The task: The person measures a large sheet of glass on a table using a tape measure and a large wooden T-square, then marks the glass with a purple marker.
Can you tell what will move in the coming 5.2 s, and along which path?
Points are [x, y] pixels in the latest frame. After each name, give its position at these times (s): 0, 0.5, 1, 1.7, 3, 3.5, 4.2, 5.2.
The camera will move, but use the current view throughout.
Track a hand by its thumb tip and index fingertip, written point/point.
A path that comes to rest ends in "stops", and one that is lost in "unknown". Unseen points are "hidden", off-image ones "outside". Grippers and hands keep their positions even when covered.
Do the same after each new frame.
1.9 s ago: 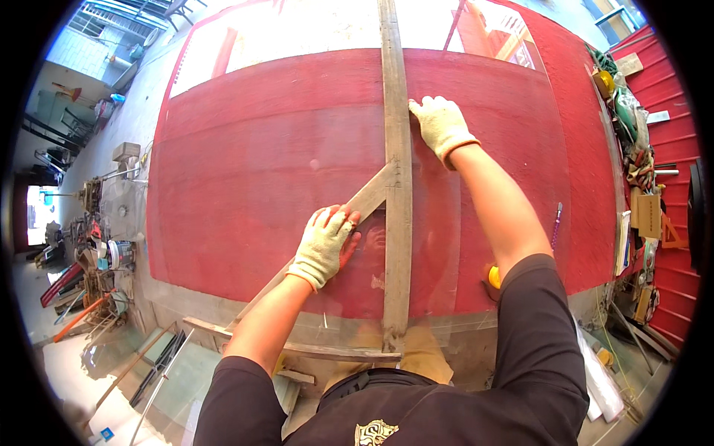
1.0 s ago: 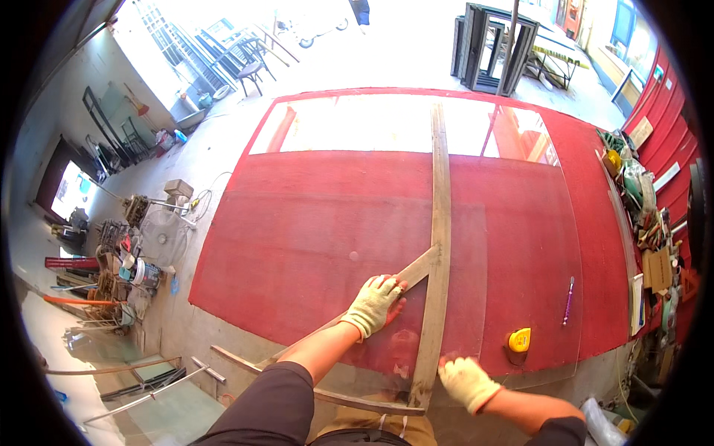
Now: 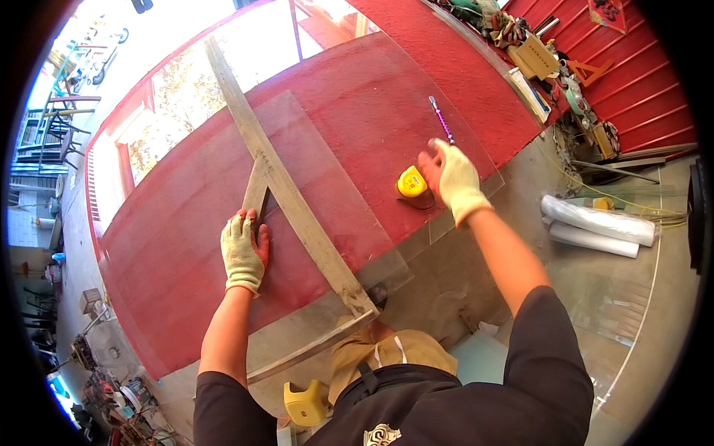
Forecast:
purple pen-shaped glass cutter: [442, 119] [442, 119] [445, 119] [339, 151] [276, 124] [264, 117] [258, 110] [259, 109]
right hand: [426, 158]/[437, 149] [444, 130]/[455, 130] [445, 127]/[443, 118] [350, 163]/[347, 151] [277, 119]/[278, 126] [263, 114]/[268, 116] [257, 105]/[260, 109] [257, 104]/[261, 110]

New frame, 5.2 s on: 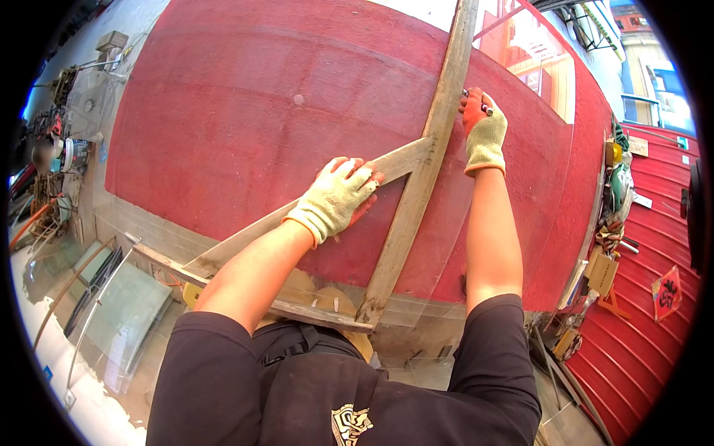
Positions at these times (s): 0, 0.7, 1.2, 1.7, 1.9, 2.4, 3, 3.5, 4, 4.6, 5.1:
large wooden T-square: [432, 151] [433, 153] [431, 156] [394, 222] [397, 217] [436, 166] [427, 147] [431, 151] [427, 150] [421, 147] [425, 143]
purple pen-shaped glass cutter: [477, 103] [467, 148] [410, 285] [355, 360] [380, 343] [388, 291] [387, 290] [392, 290] [386, 286] [386, 302] [389, 313]
clear glass sheet: [296, 147] [296, 147] [296, 147] [296, 147] [296, 147] [298, 148] [295, 148] [293, 151] [294, 143] [278, 139] [283, 134]
narrow clear glass strip: hidden hidden hidden hidden hidden hidden hidden hidden hidden [445, 223] [453, 240]
left hand: [370, 199]/[380, 177] [368, 195]/[379, 174] [370, 190]/[377, 169] [372, 183]/[381, 163] [374, 186]/[382, 168] [331, 302]/[332, 298] [275, 271]/[287, 273] [278, 271]/[283, 283] [273, 270]/[280, 277] [275, 266]/[279, 278] [279, 258]/[296, 260]
right hand: [475, 91]/[467, 93] [461, 135]/[456, 135] [410, 279]/[411, 272] [359, 355]/[358, 356] [376, 339]/[372, 337] [386, 285]/[374, 290] [389, 283]/[377, 289] [390, 282]/[379, 290] [387, 277]/[378, 284] [403, 285]/[388, 282] [408, 295]/[393, 289]

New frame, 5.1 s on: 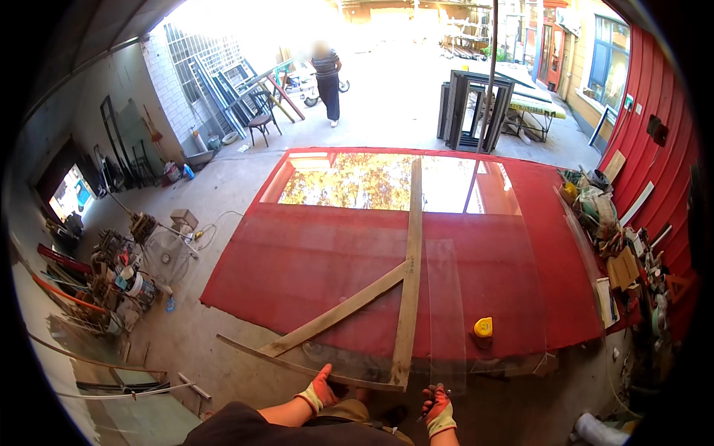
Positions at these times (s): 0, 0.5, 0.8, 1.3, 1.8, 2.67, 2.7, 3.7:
purple pen-shaped glass cutter: [432, 408] [443, 420] hidden hidden hidden [438, 435] stops
left hand: [329, 366]/[342, 372] [329, 362]/[342, 373] [327, 362]/[340, 373] [327, 363]/[339, 377] [329, 364]/[340, 383] [334, 368]/[341, 387] stops
right hand: [443, 385]/[431, 388] [449, 409]/[437, 413] [434, 437]/[431, 444] [432, 432]/[427, 440] stops

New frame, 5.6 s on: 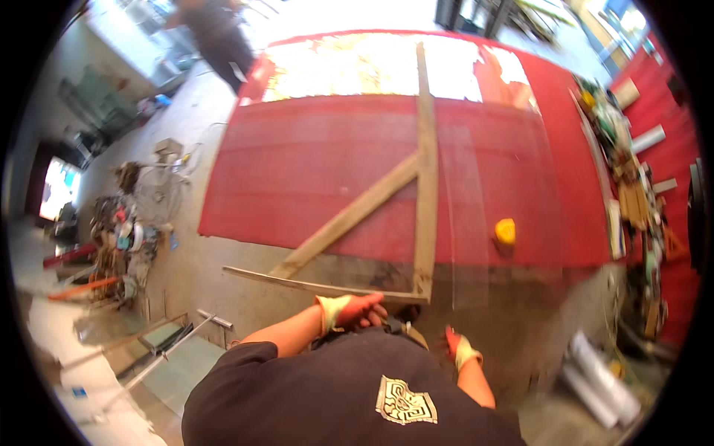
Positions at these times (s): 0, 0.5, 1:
left hand: [376, 294]/[382, 313] [366, 221]/[356, 213] [361, 237]/[348, 211]
right hand: [443, 330]/[440, 338] [438, 348]/[437, 354] [448, 328]/[438, 339]

